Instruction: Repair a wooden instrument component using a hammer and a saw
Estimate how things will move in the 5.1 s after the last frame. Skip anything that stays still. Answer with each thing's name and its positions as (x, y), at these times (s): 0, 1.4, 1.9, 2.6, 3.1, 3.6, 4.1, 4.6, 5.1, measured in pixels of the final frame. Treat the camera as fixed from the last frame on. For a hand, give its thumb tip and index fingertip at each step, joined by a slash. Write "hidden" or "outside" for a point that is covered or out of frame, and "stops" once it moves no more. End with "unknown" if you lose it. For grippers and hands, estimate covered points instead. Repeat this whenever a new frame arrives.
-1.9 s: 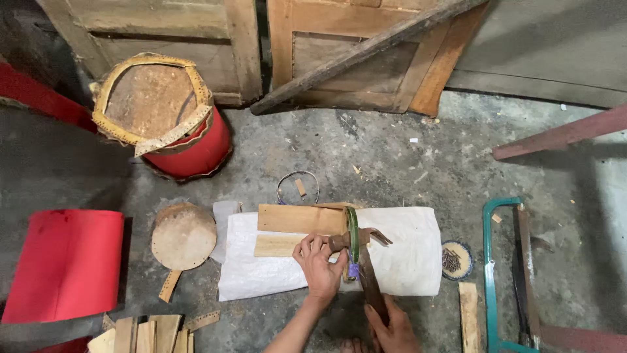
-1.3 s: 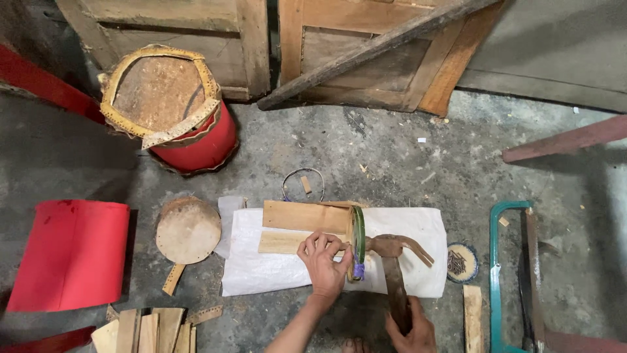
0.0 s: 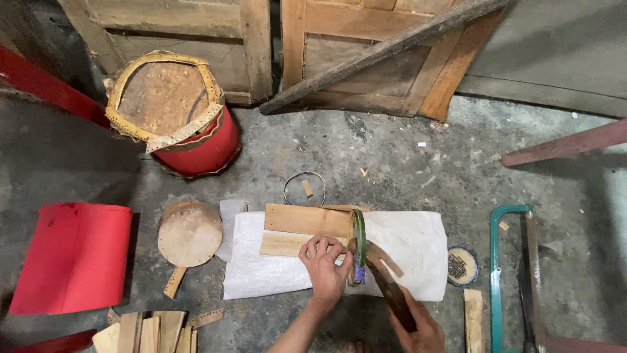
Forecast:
claw hammer with wooden handle: (384, 277) (372, 278) (371, 277) (370, 277) (373, 276) (370, 276) (387, 273) (404, 275) (406, 271)
left hand: (348, 253)/(346, 255) (346, 276)/(347, 260) (343, 270)/(348, 260) stops
right hand: (391, 314)/(402, 287) (391, 318)/(406, 288) (394, 317)/(404, 289) (390, 316)/(400, 288) (395, 317)/(405, 288) (395, 315)/(401, 285) (402, 313)/(413, 293) (405, 300)/(419, 272) (411, 293)/(416, 268)

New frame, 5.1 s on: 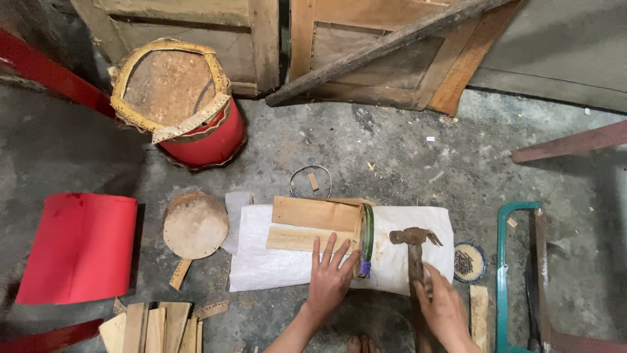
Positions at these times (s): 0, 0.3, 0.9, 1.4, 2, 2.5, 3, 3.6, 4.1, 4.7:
claw hammer with wooden handle: (415, 272) (415, 272) (415, 272) (415, 272) (415, 272) (419, 272) (425, 265) (397, 275) stops
left hand: (350, 264)/(357, 253) (350, 264)/(359, 250) (351, 246)/(353, 242) (358, 244)/(358, 243) stops
right hand: (418, 288)/(423, 263) (371, 257)/(359, 246) (361, 249)/(355, 242) (361, 248)/(355, 254) (400, 261)/(397, 249) (412, 294)/(418, 293) (417, 289)/(405, 283) (397, 316)/(404, 299) (403, 313)/(414, 285) (405, 310)/(414, 285)

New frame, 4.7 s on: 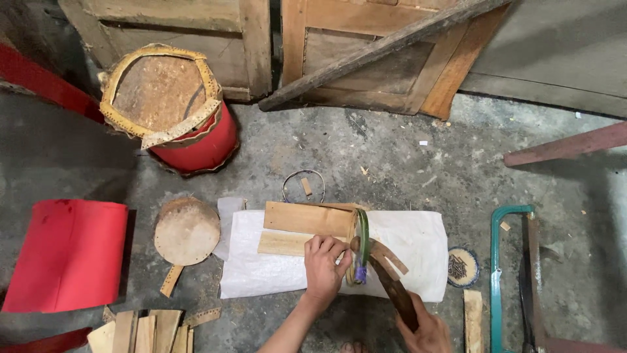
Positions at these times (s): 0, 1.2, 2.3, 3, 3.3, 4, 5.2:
claw hammer with wooden handle: (387, 278) (391, 279) (392, 278) (389, 281) (390, 280) (403, 275) (372, 276)
left hand: (351, 251)/(349, 249) (350, 251)/(349, 252) (349, 252)/(347, 254) (351, 252)/(347, 254) (351, 253)/(348, 255) (348, 252)/(348, 252) (338, 258)/(342, 250)
right hand: (398, 316)/(407, 290) (398, 316)/(407, 291) (401, 317)/(412, 287) (407, 317)/(410, 283) (406, 314)/(409, 284) (404, 314)/(409, 294) (379, 311)/(368, 300)

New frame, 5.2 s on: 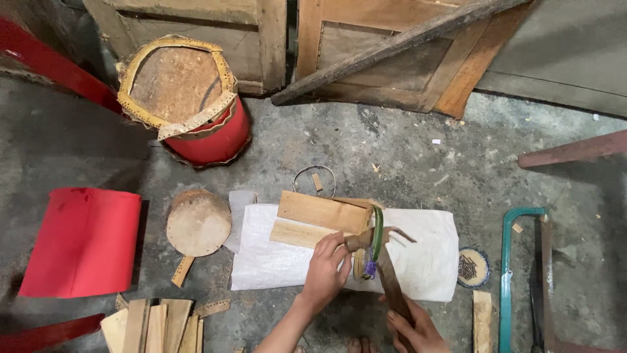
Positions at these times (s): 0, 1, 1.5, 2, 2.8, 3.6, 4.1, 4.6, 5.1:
claw hammer with wooden handle: (387, 273) (378, 276) (377, 277) (383, 274) (383, 275) (430, 292) hidden hidden hidden
wooden slat drum frame with green hoop: (328, 226) (330, 225) (330, 225) (330, 225) (331, 223) (334, 226) (340, 225) (344, 226) (342, 221)
left hand: (349, 254)/(353, 246) (336, 261)/(339, 252) (289, 229)/(259, 225) (292, 230)/(278, 226) (292, 230)/(277, 227) (288, 226)/(268, 215) (357, 203)/(354, 192) (349, 197)/(359, 195) (362, 201)/(369, 189)
right hand: (388, 308)/(377, 297) (375, 307)/(374, 310) (374, 305)/(372, 303) (380, 307)/(378, 308) (380, 310)/(379, 313) (423, 324)/(425, 328) unknown

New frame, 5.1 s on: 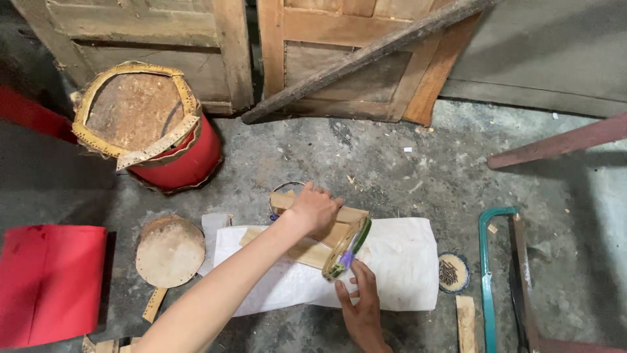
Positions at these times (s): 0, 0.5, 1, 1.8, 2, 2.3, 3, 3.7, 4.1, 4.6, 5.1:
wooden slat drum frame with green hoop: (317, 236) (318, 233) (319, 222) (321, 218) (322, 219) (321, 218) (324, 216) (327, 215) (333, 216) (325, 253) (328, 255)
left hand: (336, 214)/(342, 201) (337, 214)/(342, 201) (337, 204)/(344, 202) (346, 207)/(356, 200) (345, 204)/(355, 202) (344, 207)/(350, 202) (285, 186)/(280, 182) (283, 200)/(284, 204) (284, 204)/(285, 208) (269, 275)/(264, 266) (275, 277)/(270, 270)
right hand: (340, 283)/(350, 260) (319, 282)/(345, 258) (319, 277)/(326, 254) (376, 230)/(358, 219) (378, 240)/(379, 230) (356, 231)/(359, 219) (357, 230)/(350, 224) (358, 230)/(351, 223) (371, 232)/(363, 231) (355, 234)/(366, 245) (358, 239)/(354, 228)

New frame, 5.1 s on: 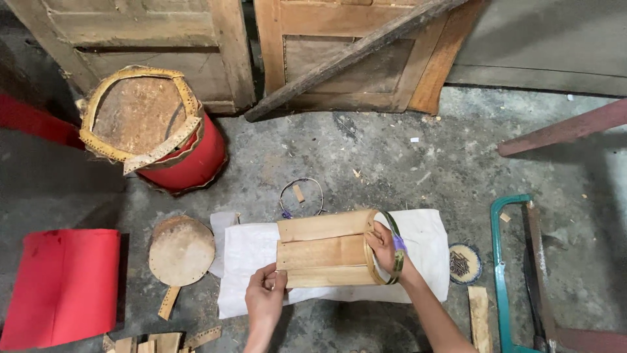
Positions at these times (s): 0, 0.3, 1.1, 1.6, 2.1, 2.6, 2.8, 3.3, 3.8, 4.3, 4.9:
left hand: (281, 273)/(277, 267) (279, 274)/(274, 266) (280, 238)/(279, 235) (279, 235)/(281, 234) (277, 237)/(278, 236) (277, 239)/(279, 237) (279, 237)/(278, 241) (280, 238)/(278, 240) (279, 243)/(281, 241) (278, 247)/(279, 241) (279, 251)/(281, 245)
right hand: (364, 233)/(359, 223) (364, 236)/(359, 232) (359, 236)/(355, 237) (362, 235)/(357, 242) (361, 234)/(356, 237) (370, 242)/(367, 235) (376, 252)/(368, 241) (374, 255)/(367, 247) (376, 271)/(362, 274) (374, 272)/(368, 266) (376, 273)/(373, 263)

